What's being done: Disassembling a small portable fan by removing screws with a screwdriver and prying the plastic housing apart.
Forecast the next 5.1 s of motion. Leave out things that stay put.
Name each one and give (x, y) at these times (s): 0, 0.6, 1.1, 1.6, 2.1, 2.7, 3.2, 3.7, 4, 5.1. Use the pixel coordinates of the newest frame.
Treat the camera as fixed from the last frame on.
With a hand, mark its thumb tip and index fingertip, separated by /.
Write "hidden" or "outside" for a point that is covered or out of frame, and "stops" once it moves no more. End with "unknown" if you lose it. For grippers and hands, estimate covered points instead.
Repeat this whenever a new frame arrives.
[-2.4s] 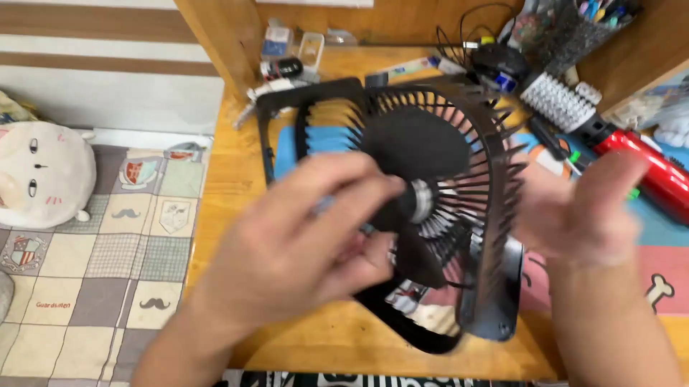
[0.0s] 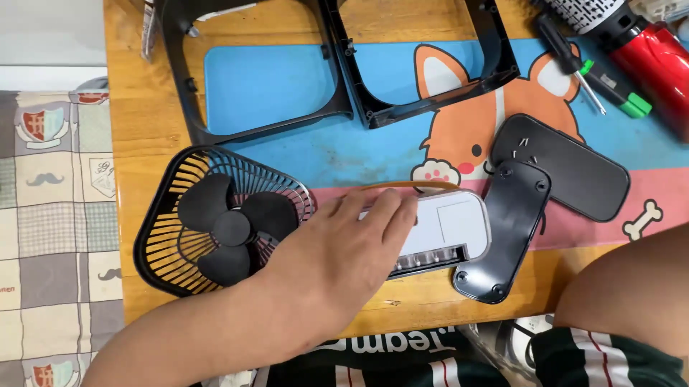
white fan base housing with brown strap: (415, 229) (409, 225) (409, 227) (411, 228) (410, 226) (410, 227) (421, 231) (415, 225) (416, 224) (428, 232)
long screwdriver with red and yellow handle: hidden hidden (607, 224) (577, 219) (573, 219) (567, 215) (572, 247) (574, 257) (578, 218) (520, 213)
left hand: (337, 273)/(405, 201) (347, 252)/(389, 195) (350, 256)/(403, 203) (355, 256)/(405, 205) (354, 258)/(404, 205) (368, 267)/(422, 197) (435, 229)/(436, 225) (422, 284)/(414, 211) (397, 273)/(429, 192) (456, 220)/(485, 203)

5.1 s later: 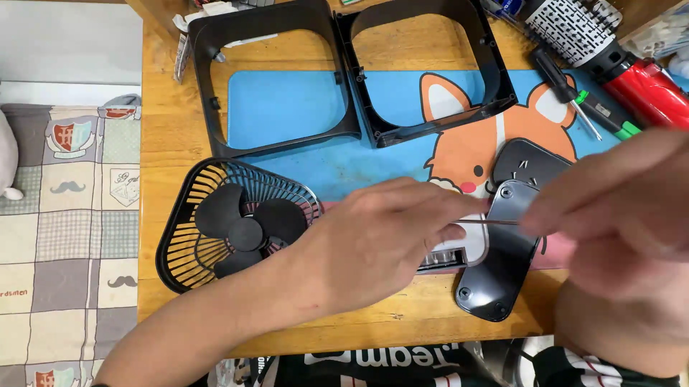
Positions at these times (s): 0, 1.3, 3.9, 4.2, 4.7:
white fan base housing with brown strap: (425, 236) (425, 236) (414, 238) (416, 240) (454, 258)
long screwdriver with red and yellow handle: (510, 223) (531, 225) (571, 235) (580, 234) (595, 232)
left hand: (451, 227)/(477, 212) (463, 233)/(431, 229) (391, 226)/(435, 207) (402, 219)/(436, 200) (428, 248)/(454, 234)
right hand: (578, 255)/(568, 246) (560, 253)/(497, 194) (575, 246)/(621, 257) (672, 291)/(656, 196) (484, 228)/(468, 222)

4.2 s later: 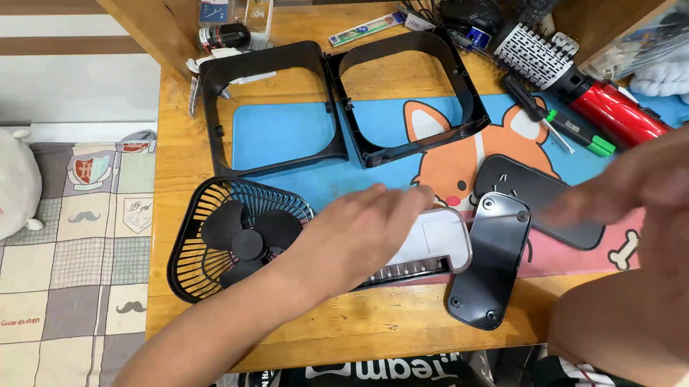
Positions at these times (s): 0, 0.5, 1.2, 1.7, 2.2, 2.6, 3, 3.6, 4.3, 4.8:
white fan base housing with brown strap: (404, 247) (425, 252) (399, 250) (396, 249) (395, 247) (397, 247) (397, 248) (397, 247) (401, 254) (401, 254)
long screwdriver with red and yellow handle: (524, 223) (535, 221) (512, 144) (523, 141) (556, 250) (485, 236) (477, 226) (472, 223) (479, 218) (454, 258)
left hand: (390, 228)/(419, 209) (402, 244)/(425, 232) (377, 231)/(384, 231) (338, 244)/(369, 238) (353, 233)/(371, 244) (357, 241)/(367, 256) (355, 241)/(364, 255) (353, 245)/(372, 250) (431, 237)/(449, 205) (421, 250)/(451, 243)
right hand: (624, 277)/(601, 193) (447, 223)/(435, 220) (520, 172)/(521, 171) (517, 160)/(508, 148) (512, 254)/(483, 245) (478, 248)/(466, 224) (469, 235)/(480, 188) (485, 238)/(517, 240) (517, 235)/(490, 202) (474, 308)/(478, 279)

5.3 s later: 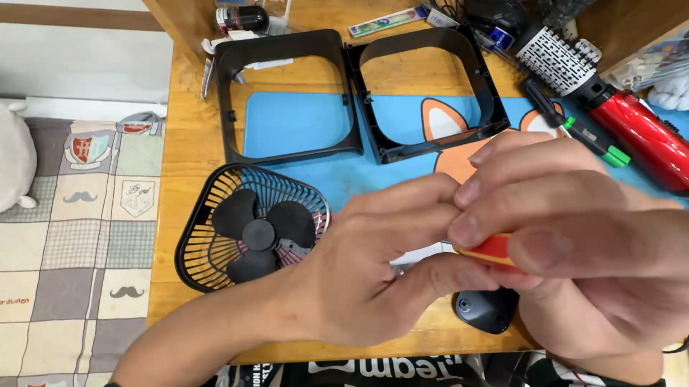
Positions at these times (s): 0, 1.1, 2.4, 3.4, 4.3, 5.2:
white fan base housing with brown strap: (415, 256) (415, 256) (406, 247) (402, 248) (441, 258) (408, 248)
long screwdriver with red and yellow handle: (488, 249) (491, 259) (498, 232) (530, 228) (581, 211) (615, 156)
left hand: (484, 266)/(505, 254) (459, 265)/(471, 254) (391, 232)/(389, 238) (371, 233)/(383, 235) (445, 227)/(456, 223) (362, 248)/(386, 251)
right hand: (532, 267)/(525, 264) (510, 285)/(485, 293) (546, 245)/(506, 218) (646, 271)/(589, 233) (474, 219)/(461, 219) (535, 175)/(530, 175)

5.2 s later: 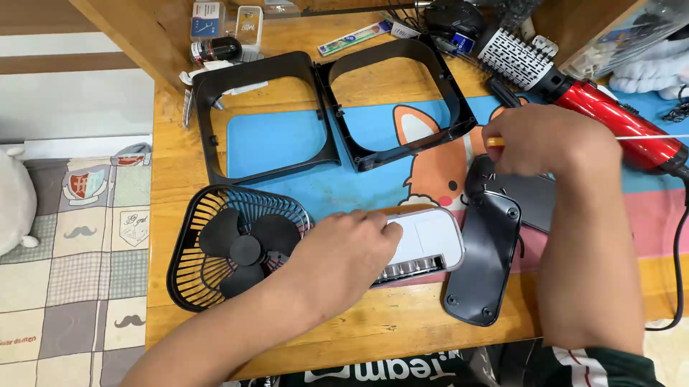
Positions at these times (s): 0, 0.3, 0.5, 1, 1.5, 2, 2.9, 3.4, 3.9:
white fan base housing with brown strap: (395, 247) (393, 247) (392, 246) (386, 250) (380, 251) (393, 245) stops
long screwdriver with red and yellow handle: (581, 139) (581, 136) (577, 136) (490, 228) (496, 209) (497, 213) (527, 171) (530, 177) (532, 169)
left hand: (351, 251)/(374, 252) (348, 247)/(374, 244) (356, 248)/(377, 240) (339, 247)/(356, 254) (340, 246)/(355, 252) (356, 246)/(372, 253) (393, 260)/(397, 232) (408, 272)/(396, 244) (409, 266)/(395, 237)
right hand: (511, 165)/(506, 165) (507, 171)/(498, 157) (503, 168)/(509, 157) (459, 246)/(432, 237) (467, 228)/(449, 209) (464, 230)/(449, 218) (519, 176)/(502, 167) (526, 177)/(510, 172) (519, 165)/(509, 160)

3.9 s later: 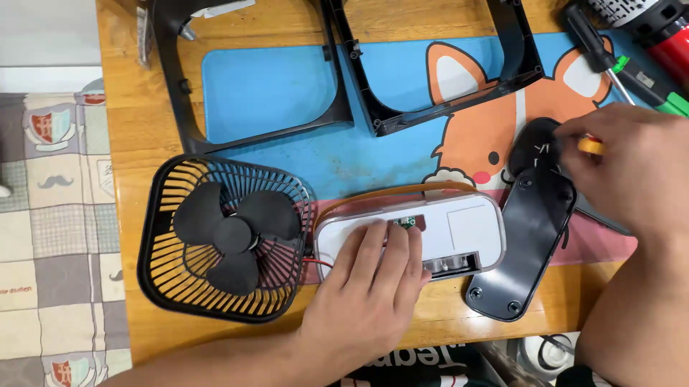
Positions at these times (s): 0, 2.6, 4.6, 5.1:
left hand: (430, 274)/(414, 235) (387, 235)/(411, 229) (390, 241)/(416, 237) (390, 248)/(416, 233)

